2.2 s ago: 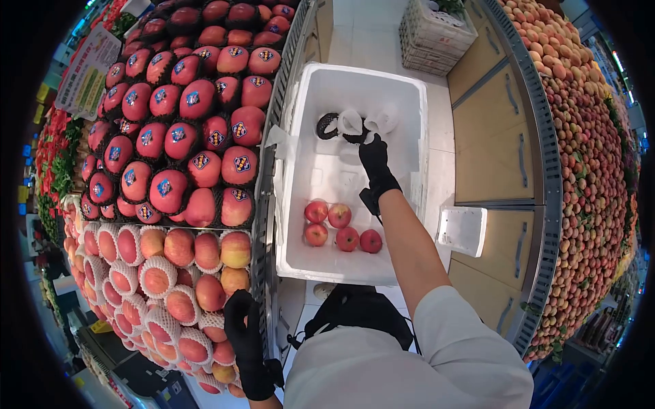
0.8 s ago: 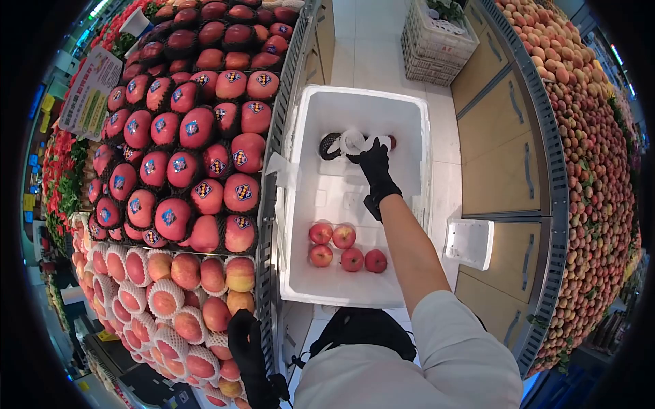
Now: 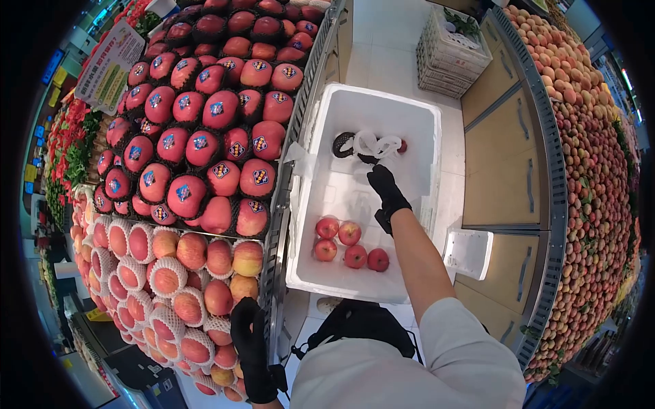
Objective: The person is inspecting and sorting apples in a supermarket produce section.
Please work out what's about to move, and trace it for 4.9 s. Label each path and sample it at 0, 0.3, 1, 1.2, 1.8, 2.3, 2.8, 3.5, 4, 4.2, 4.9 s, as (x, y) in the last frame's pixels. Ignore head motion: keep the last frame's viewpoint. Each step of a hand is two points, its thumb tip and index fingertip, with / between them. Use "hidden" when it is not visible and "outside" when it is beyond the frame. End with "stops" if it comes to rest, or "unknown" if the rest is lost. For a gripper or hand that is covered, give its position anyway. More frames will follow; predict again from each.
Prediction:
left hand: (262, 315)/(252, 303) (265, 317)/(254, 304) (270, 317)/(257, 304) (270, 319)/(259, 306) (269, 320)/(258, 308) (269, 317)/(258, 305) (273, 314)/(261, 303) (272, 318)/(260, 307) (274, 320)/(262, 310) (273, 322)/(261, 312) (264, 332)/(253, 320)
right hand: (368, 175)/(370, 174) (359, 197)/(361, 198) (344, 230)/(344, 225) (345, 234)/(344, 223) (348, 237)/(348, 224) (350, 236)/(347, 219) (337, 234)/(339, 217) (324, 243)/(327, 217) (322, 242)/(326, 221) (322, 241)/(328, 220) (324, 234)/(331, 214)

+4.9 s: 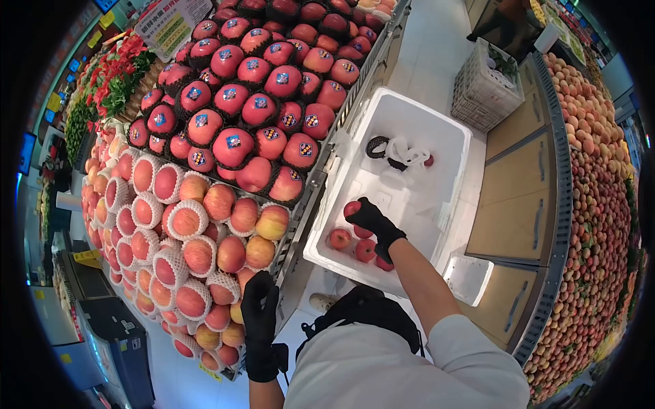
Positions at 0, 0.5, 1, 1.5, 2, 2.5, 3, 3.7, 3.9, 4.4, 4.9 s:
red apple: (353, 211) (362, 209) (325, 234) (256, 274) (223, 301) (201, 323) (190, 338) (188, 355) (187, 352) (179, 355) (179, 354)
left hand: (277, 291)/(268, 278) (276, 295)/(266, 279) (289, 300)/(263, 272) (277, 309)/(227, 269) (239, 328)/(200, 293) (205, 349)/(188, 318) (185, 358)/(184, 336) (176, 373)/(181, 362) (176, 375)/(179, 363) (177, 379)/(171, 368) (178, 377)/(164, 362)
right hand: (346, 219)/(356, 204) (352, 221)/(364, 197) (313, 261)/(326, 212) (246, 303)/(246, 254) (231, 330)/(216, 282) (208, 342)/(191, 308) (193, 355)/(181, 328) (186, 368)/(174, 352) (191, 372)/(179, 353) (184, 380)/(172, 361) (175, 359)/(172, 344)

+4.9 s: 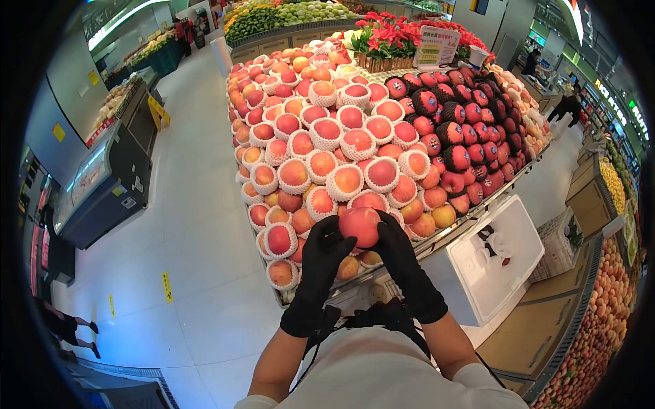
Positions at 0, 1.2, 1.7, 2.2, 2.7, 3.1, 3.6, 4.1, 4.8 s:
red apple: (360, 227) (353, 228) (362, 231) (358, 234) (360, 233) (341, 230) (349, 234) (359, 237) (365, 239)
left hand: (353, 240)/(339, 219) (341, 244)/(334, 227) (344, 247)/(337, 230) (344, 246)/(343, 230) (340, 245)/(337, 229) (330, 242)/(332, 228) (341, 250)/(337, 228) (351, 263)/(335, 225) (355, 267)/(341, 223)
right hand: (382, 223)/(371, 213) (376, 236)/(376, 214) (382, 234)/(378, 221) (384, 239)/(382, 218) (379, 234)/(373, 223) (369, 238)/(367, 222) (368, 241)/(364, 222) (379, 248)/(379, 217) (386, 244)/(382, 216)

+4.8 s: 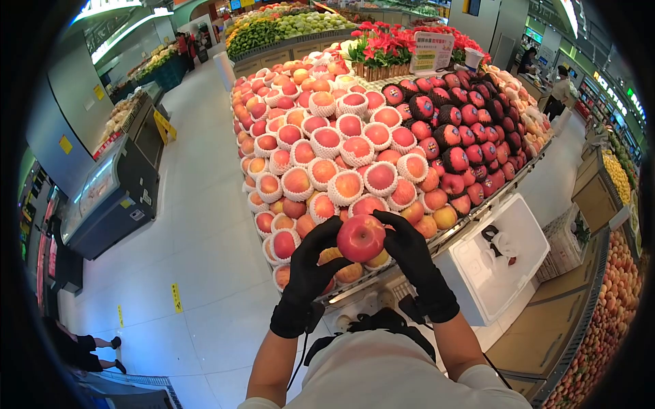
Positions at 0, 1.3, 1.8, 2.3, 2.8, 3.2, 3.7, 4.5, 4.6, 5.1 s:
red apple: (361, 237) (359, 238) (361, 238) (359, 230) (356, 233) (360, 233) (362, 243) (425, 250) (427, 250) (465, 240)
left hand: (353, 264)/(338, 223) (336, 236)/(344, 235) (338, 236)/(345, 241) (346, 236)/(344, 220) (349, 235)/(352, 221) (351, 236)/(359, 225) (376, 263)/(361, 223) (428, 274)/(427, 233) (426, 269)/(425, 233) (464, 261)/(469, 224)
right hand: (382, 241)/(377, 215) (381, 231)/(368, 226) (385, 227)/(370, 232) (384, 225)/(373, 220) (373, 240)/(373, 220) (379, 243)/(378, 223) (380, 241)/(375, 223) (447, 258)/(444, 250) (454, 258)/(451, 252) (489, 242)/(487, 241)

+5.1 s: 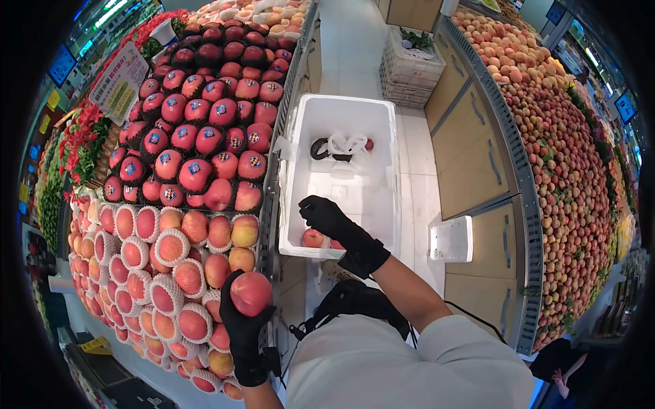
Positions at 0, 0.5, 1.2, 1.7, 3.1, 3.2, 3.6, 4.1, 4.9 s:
red apple: (251, 293) (252, 275) (249, 258) (252, 245) (243, 271) (241, 273) (220, 288) (203, 320) (198, 387)
white foam net sleeve: (343, 171) (343, 171) (343, 171) (343, 171) (341, 168) (342, 168) (332, 168) (273, 189) (196, 298)
left hand: (274, 310)/(238, 273) (273, 292)/(240, 257) (271, 277)/(241, 243) (272, 262)/(244, 232) (267, 282)/(232, 257) (266, 286)/(228, 258) (246, 297)/(207, 274) (228, 327)/(192, 310) (216, 389)/(183, 378)
right hand: (301, 211)/(300, 207) (322, 184)/(322, 181) (346, 184)/(347, 184) (346, 182)/(344, 175) (351, 175)/(347, 171) (351, 176)/(349, 171) (341, 180)/(338, 167) (286, 196)/(279, 184) (200, 305)/(186, 283)

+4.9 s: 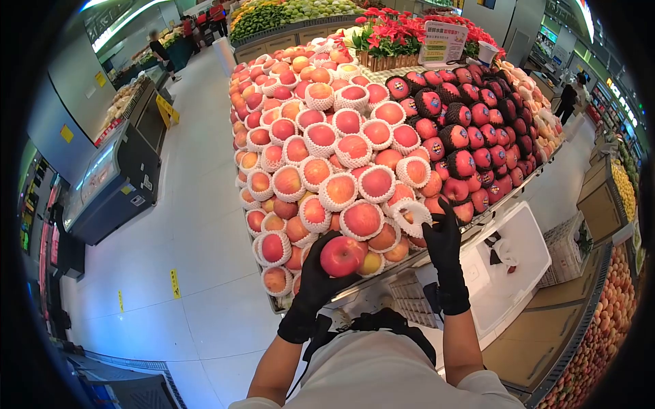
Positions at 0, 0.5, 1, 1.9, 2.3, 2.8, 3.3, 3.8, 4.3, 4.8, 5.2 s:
red apple: (342, 257) (337, 273) (337, 261) (324, 244) (329, 240) (338, 238) (352, 241) (353, 242) (348, 245) (347, 241) (332, 254)
white foam net sleeve: (411, 217) (366, 228) (342, 236) (329, 231) (329, 230) (337, 229) (349, 233) (353, 236) (349, 237) (347, 235) (331, 246)
left hand: (361, 276)/(338, 236) (352, 297)/(332, 246) (348, 280)/(337, 246) (330, 250)/(322, 235) (316, 246)/(321, 234) (332, 248)/(320, 229) (337, 255)/(330, 231) (325, 260)/(332, 240) (320, 257)/(324, 237) (337, 261)/(329, 234) (331, 270)/(323, 240)
right hand: (424, 225)/(434, 205) (383, 233)/(390, 225) (359, 245)/(365, 234) (347, 246)/(355, 237) (345, 242)/(355, 229) (335, 252)/(356, 216) (351, 255)/(363, 216) (351, 253)/(366, 221) (342, 257)/(364, 222) (344, 255)/(363, 217) (338, 264)/(351, 225)

